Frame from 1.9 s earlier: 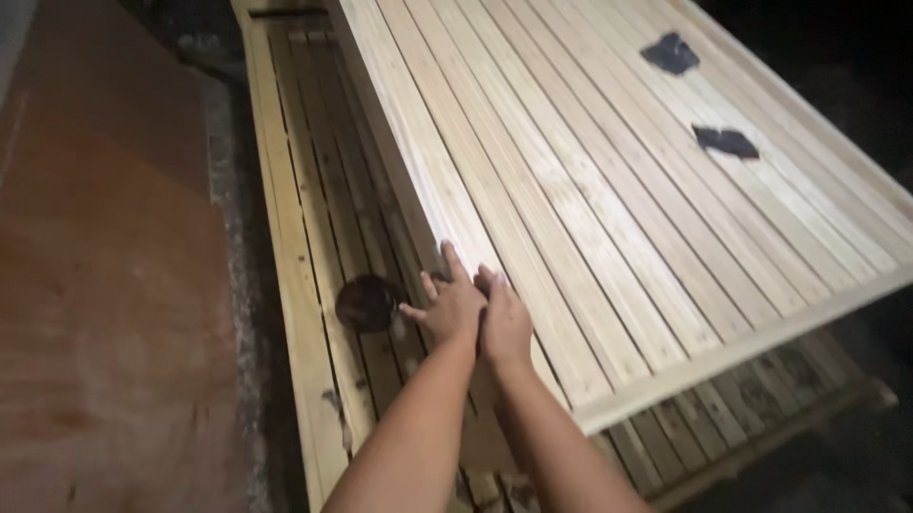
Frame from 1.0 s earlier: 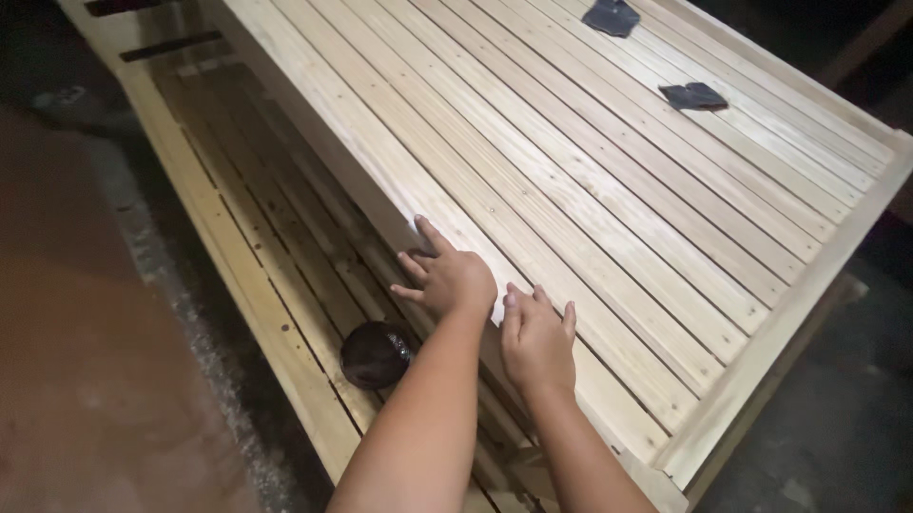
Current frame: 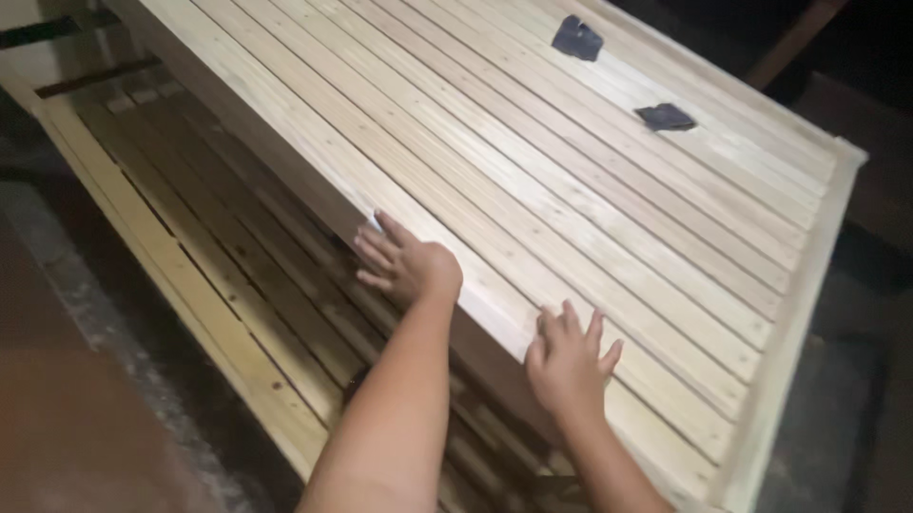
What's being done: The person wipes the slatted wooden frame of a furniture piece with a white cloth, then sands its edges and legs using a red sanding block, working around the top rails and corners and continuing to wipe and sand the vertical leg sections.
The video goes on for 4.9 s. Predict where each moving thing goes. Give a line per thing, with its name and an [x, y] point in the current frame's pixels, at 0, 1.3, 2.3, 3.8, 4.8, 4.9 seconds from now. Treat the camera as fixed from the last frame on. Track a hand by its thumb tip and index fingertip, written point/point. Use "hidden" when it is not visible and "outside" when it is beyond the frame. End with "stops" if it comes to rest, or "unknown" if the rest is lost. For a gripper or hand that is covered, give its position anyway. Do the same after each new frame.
white cloth: [377, 225] [340, 215] [427, 284] [628, 473] [336, 185] [373, 227]
left hand: [417, 247]/[372, 213] [347, 203]/[341, 194] [423, 297]/[454, 280] [619, 488]/[619, 469] [343, 178]/[375, 156] [384, 206]/[411, 196]
right hand: [538, 343]/[545, 311] [479, 293]/[495, 267] [550, 336]/[569, 329] [668, 480]/[677, 459] [508, 283]/[526, 272] [518, 294]/[536, 283]

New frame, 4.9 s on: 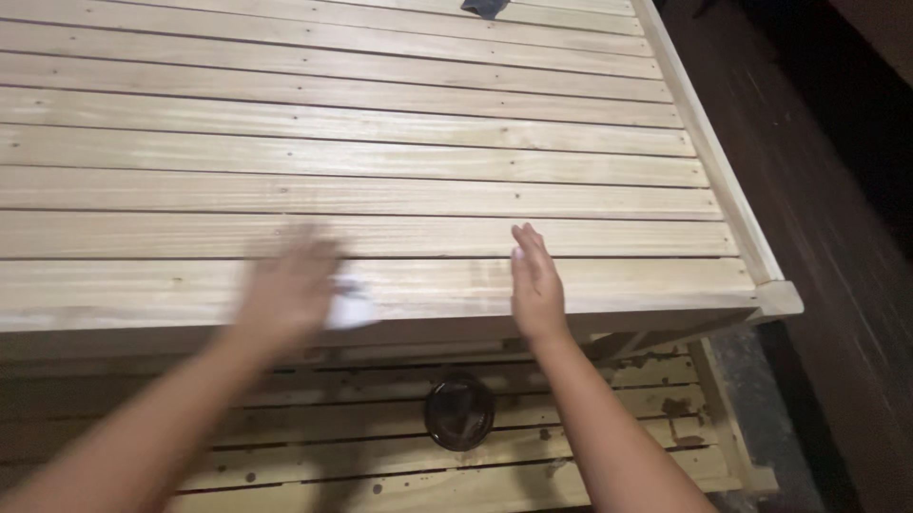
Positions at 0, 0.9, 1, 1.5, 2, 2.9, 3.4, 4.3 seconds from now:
white cloth: [337, 304] [298, 306] [201, 309] [421, 304] [512, 302] [481, 302] [548, 303] [452, 307]
left hand: [330, 278]/[340, 244] [300, 293]/[314, 249] [199, 292]/[219, 260] [416, 290]/[423, 256] [509, 296]/[508, 255] [470, 293]/[473, 258] [555, 290]/[560, 248] [451, 298]/[451, 257]
right hand: [517, 251]/[513, 229] [476, 252]/[504, 216] [473, 251]/[503, 214] [508, 244]/[518, 212] [566, 245]/[570, 216] [569, 250]/[564, 223] [582, 250]/[576, 224] [563, 263]/[560, 230]

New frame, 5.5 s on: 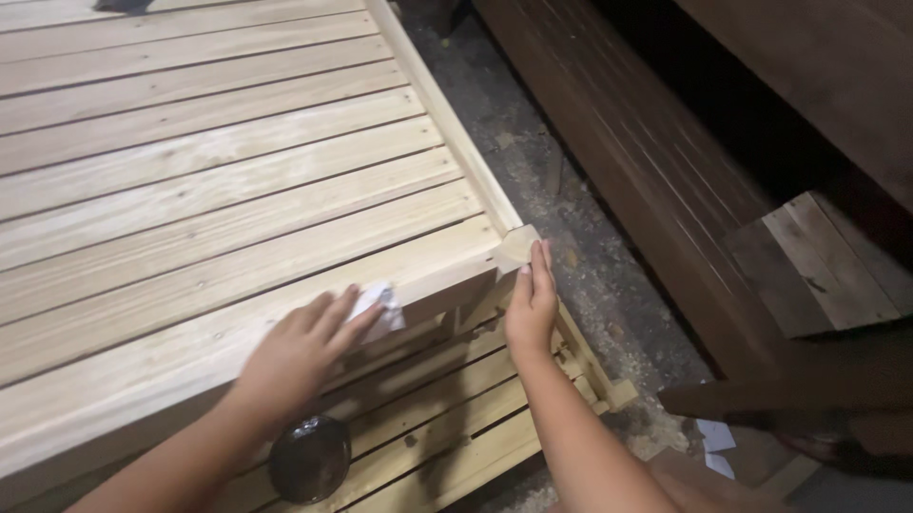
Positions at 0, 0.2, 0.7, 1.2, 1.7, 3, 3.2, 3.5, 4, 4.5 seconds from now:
white cloth: [364, 311] [456, 274] [479, 259] [493, 262] [505, 253] [476, 266] [494, 245] [500, 251] [495, 250] [503, 257]
left hand: [350, 369]/[385, 299] [440, 304]/[453, 254] [488, 303]/[515, 256] [510, 304]/[536, 263] [517, 297]/[553, 257] [508, 296]/[514, 256] [542, 264]/[540, 233] [526, 282]/[539, 246] [540, 285]/[539, 273] [528, 297]/[551, 266]
right hand: [525, 269]/[535, 241] [548, 273]/[548, 253] [554, 278]/[549, 263] [570, 285]/[559, 269] [575, 281]/[562, 266] [576, 282]/[563, 266] [577, 278]/[564, 262] [578, 278]/[564, 261] [575, 281]/[561, 265] [575, 274]/[553, 259]

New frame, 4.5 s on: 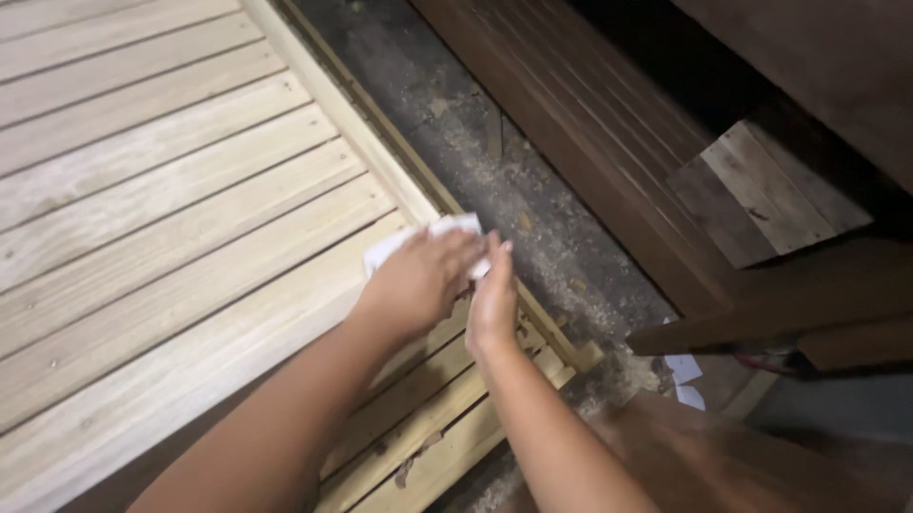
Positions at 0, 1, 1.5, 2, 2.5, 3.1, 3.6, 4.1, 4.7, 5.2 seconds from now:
white cloth: [427, 244] [360, 278] [103, 442] [247, 345] [365, 276] [59, 461] [130, 426] [194, 368] outside outside
left hand: [461, 282]/[479, 244] [389, 324]/[391, 260] [117, 479]/[130, 427] [310, 331]/[283, 289] [423, 264]/[413, 251] [104, 468]/[72, 455] [187, 414]/[154, 428] [274, 340]/[253, 336] outside outside
right hand: [508, 248]/[488, 233] [494, 266]/[478, 247] [210, 356]/[236, 302] [351, 317]/[365, 274] [463, 261]/[470, 226] [259, 317]/[264, 271] [302, 296]/[301, 257] [233, 288]/[225, 256] outside outside

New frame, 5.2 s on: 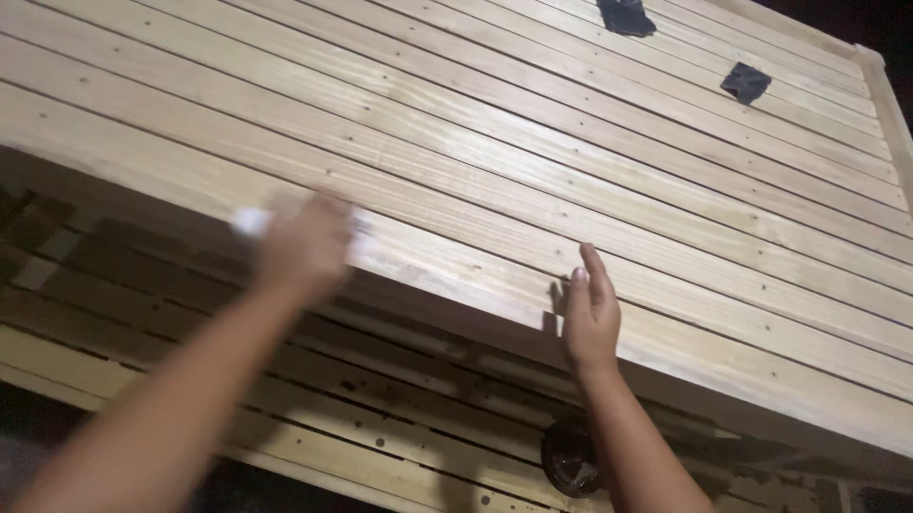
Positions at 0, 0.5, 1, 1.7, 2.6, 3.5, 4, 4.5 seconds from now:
white cloth: [300, 231] [343, 250] [508, 305] [545, 320] [526, 315] [286, 235] [156, 184] [373, 262]
left hand: [346, 229]/[346, 209] [365, 261]/[375, 230] [540, 310]/[541, 276] [577, 341]/[578, 307] [593, 350]/[586, 326] [319, 243]/[336, 197] [182, 179]/[204, 157] [397, 282]/[405, 239]
right hand: [578, 275]/[583, 248] [570, 264]/[580, 238] [594, 261]/[589, 233] [637, 279]/[628, 249] [616, 276]/[610, 244] [468, 227]/[500, 204] [479, 233]/[505, 209] [475, 236]/[501, 212]

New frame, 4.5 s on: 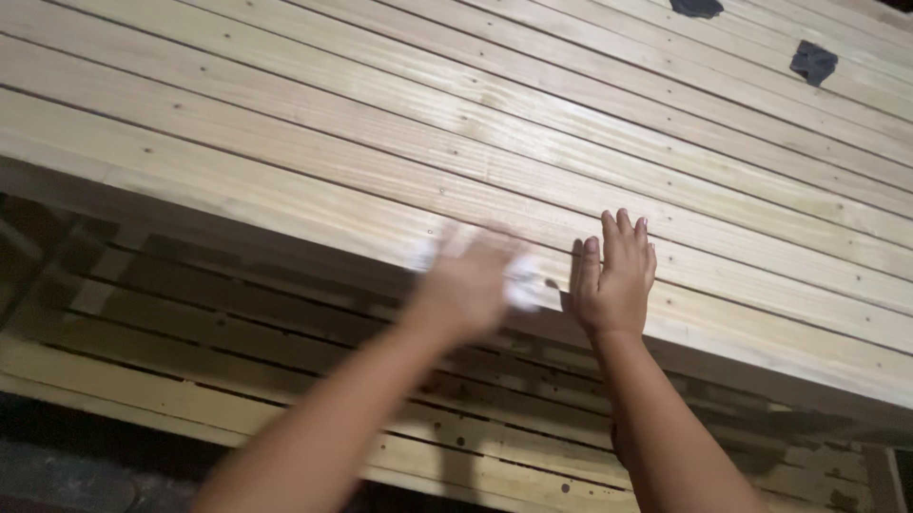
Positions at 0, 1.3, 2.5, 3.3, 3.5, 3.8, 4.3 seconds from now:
white cloth: [482, 271] [267, 212] [275, 238] [183, 208] [371, 238] [332, 224] [13, 140]
left hand: [510, 289]/[511, 246] [295, 245]/[305, 222] [325, 238]/[328, 216] [232, 192]/[231, 171] [412, 264]/[422, 242] [371, 249]/[385, 233] [65, 145]/[87, 140]
right hand: [588, 241]/[606, 213] [422, 221]/[450, 179] [400, 221]/[425, 180] [408, 216]/[429, 177] [434, 201]/[444, 170] [410, 197]/[414, 153] [142, 199]/[121, 168]

